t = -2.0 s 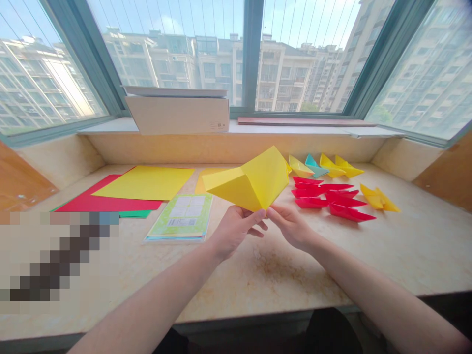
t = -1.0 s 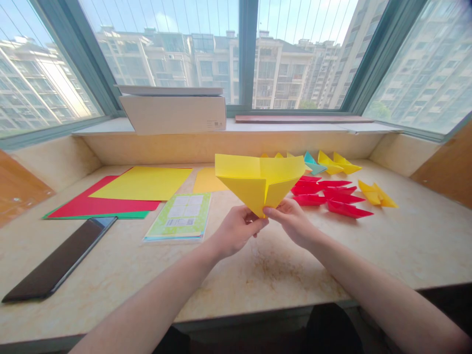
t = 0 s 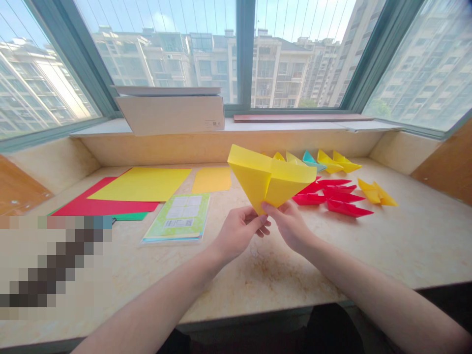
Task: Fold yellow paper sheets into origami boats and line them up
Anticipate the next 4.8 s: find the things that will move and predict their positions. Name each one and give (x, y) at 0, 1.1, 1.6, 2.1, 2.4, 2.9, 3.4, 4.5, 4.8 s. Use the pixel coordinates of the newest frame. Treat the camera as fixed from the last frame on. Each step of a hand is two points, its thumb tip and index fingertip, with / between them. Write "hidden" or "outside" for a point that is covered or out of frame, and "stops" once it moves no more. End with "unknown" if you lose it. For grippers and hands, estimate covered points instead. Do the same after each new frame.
folded yellow origami paper: (268, 179) (271, 184) (271, 184) (268, 182) (267, 178) (268, 205) (274, 196) (247, 177) (248, 179)
left hand: (271, 216)/(269, 222) (270, 209)/(268, 230) (266, 204)/(258, 233) (257, 199)/(251, 222) (247, 193)/(246, 214) (252, 210)/(242, 224) (251, 199)/(254, 213) (234, 188)/(240, 206) (246, 197)/(254, 216)
right hand: (263, 205)/(264, 212) (272, 196)/(265, 193) (284, 192)/(273, 183) (281, 194)/(270, 183) (281, 191)/(276, 177) (282, 197)/(274, 180) (277, 193)/(284, 179) (274, 203)/(270, 187) (285, 187)/(289, 167)

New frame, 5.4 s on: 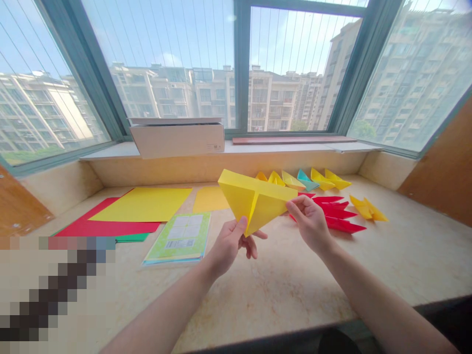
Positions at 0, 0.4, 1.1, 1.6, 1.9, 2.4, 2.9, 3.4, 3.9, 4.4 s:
folded yellow origami paper: (254, 200) (258, 203) (254, 211) (257, 212) (254, 215) (256, 216) (252, 215) (250, 209) (251, 209) (242, 212)
left hand: (248, 217)/(262, 233) (262, 227)/(274, 248) (262, 227)/(265, 229) (258, 224)/(259, 228) (258, 223)/(257, 227) (257, 223)/(257, 221) (255, 223)/(253, 220) (248, 221)/(249, 225) (257, 224)/(256, 221) (233, 210)/(238, 204)
right hand: (288, 203)/(290, 206) (290, 199)/(296, 192) (287, 202)/(280, 212) (277, 213)/(282, 190) (271, 218)/(271, 207) (270, 221)/(269, 205) (270, 222)/(268, 210) (261, 245)/(249, 223) (264, 239)/(245, 229) (264, 235)/(246, 223)

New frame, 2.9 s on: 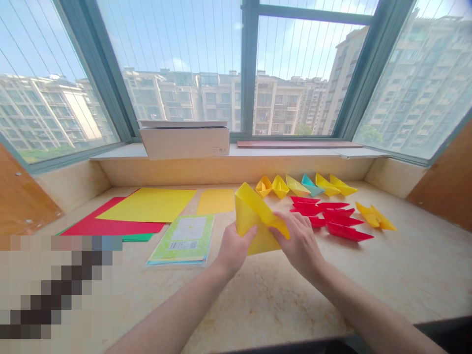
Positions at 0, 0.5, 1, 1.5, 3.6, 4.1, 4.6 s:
folded yellow origami paper: (257, 218) (254, 213) (256, 212) (246, 215) (255, 243) stops
left hand: (259, 227)/(257, 224) (252, 224)/(253, 229) (262, 228)/(261, 225) (237, 213)/(243, 207) (250, 236)/(254, 235) (246, 269)/(239, 265) (243, 261)/(246, 254)
right hand: (274, 227)/(272, 214) (264, 249)/(253, 227) (268, 244)/(249, 233) (268, 240)/(251, 227) (266, 234)/(260, 234) (278, 261)/(269, 250) unknown

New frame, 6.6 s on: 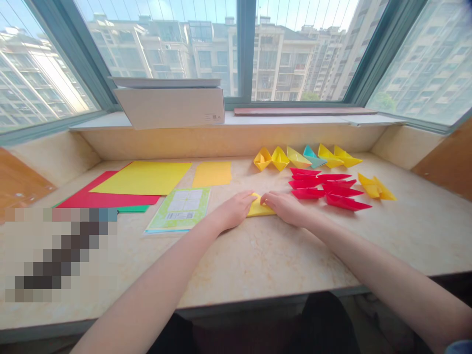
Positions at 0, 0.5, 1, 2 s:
right hand: (270, 204)/(263, 205) (272, 204)/(263, 205) (278, 201)/(267, 196) (279, 207)/(274, 198)

